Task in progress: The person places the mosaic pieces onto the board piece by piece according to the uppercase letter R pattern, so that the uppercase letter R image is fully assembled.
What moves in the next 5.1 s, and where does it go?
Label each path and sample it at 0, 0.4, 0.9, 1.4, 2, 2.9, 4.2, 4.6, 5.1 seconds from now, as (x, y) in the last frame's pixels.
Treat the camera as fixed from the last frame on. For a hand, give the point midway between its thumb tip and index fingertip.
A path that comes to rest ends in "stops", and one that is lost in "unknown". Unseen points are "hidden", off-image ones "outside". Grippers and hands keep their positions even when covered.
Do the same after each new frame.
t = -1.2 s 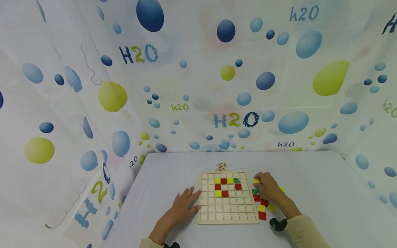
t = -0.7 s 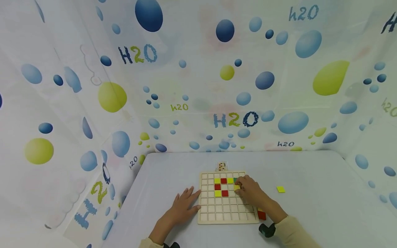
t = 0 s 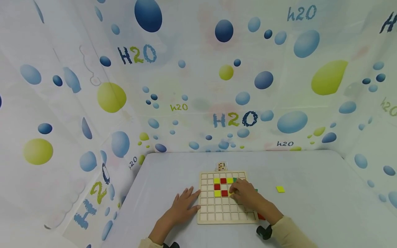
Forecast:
green quarter-circle tile: (256, 191) (256, 191) (254, 189) (255, 186) (240, 191) stops
right hand: (225, 196) (241, 182) (248, 189) (249, 188) (233, 192) (230, 195) (260, 203) (250, 198) (249, 196)

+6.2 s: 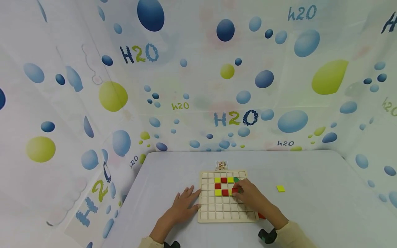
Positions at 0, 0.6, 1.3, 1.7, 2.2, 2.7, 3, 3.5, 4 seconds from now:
red square tile: (235, 190) (219, 200) stops
yellow square tile: hidden (271, 206) (271, 206) (271, 206) (272, 202) (272, 198) (271, 194) (261, 186) (236, 191)
right hand: (228, 192) (211, 203) (212, 202) (217, 202) (256, 198) (266, 199) (265, 195) (254, 188) (230, 192)

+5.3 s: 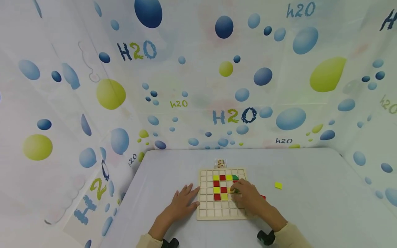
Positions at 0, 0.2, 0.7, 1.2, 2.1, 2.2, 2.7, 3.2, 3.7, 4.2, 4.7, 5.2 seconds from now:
yellow square tile: (279, 185) (279, 185) (276, 185) (270, 184) (222, 197) (219, 201) (217, 203) stops
red square tile: (264, 198) (264, 198) (264, 198) (264, 198) (264, 198) (264, 198) (264, 198) (264, 198) (264, 198) (265, 195) (266, 193) (258, 189)
right hand: (226, 195) (246, 186) (269, 186) (265, 185) (215, 199) (213, 203) (212, 207) (212, 207) (212, 207) (244, 196) (258, 194) (249, 192)

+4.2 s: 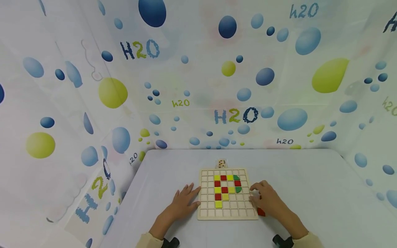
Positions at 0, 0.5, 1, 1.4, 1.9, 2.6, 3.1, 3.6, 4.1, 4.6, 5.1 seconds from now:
red square tile: (265, 196) (267, 193) (259, 190) (237, 198) (234, 204) stops
red square tile: (261, 212) (261, 212) (261, 212) hidden hidden hidden (267, 205) (264, 205) (246, 199) (221, 212) (219, 213)
yellow square tile: (261, 205) (261, 205) (261, 205) (261, 205) (261, 205) (263, 201) (264, 198) (261, 195) stops
right hand: (245, 196) (259, 194) (250, 192) (230, 200) (226, 206) (242, 203) (260, 202) (257, 206) (239, 201) (214, 213) (214, 215)

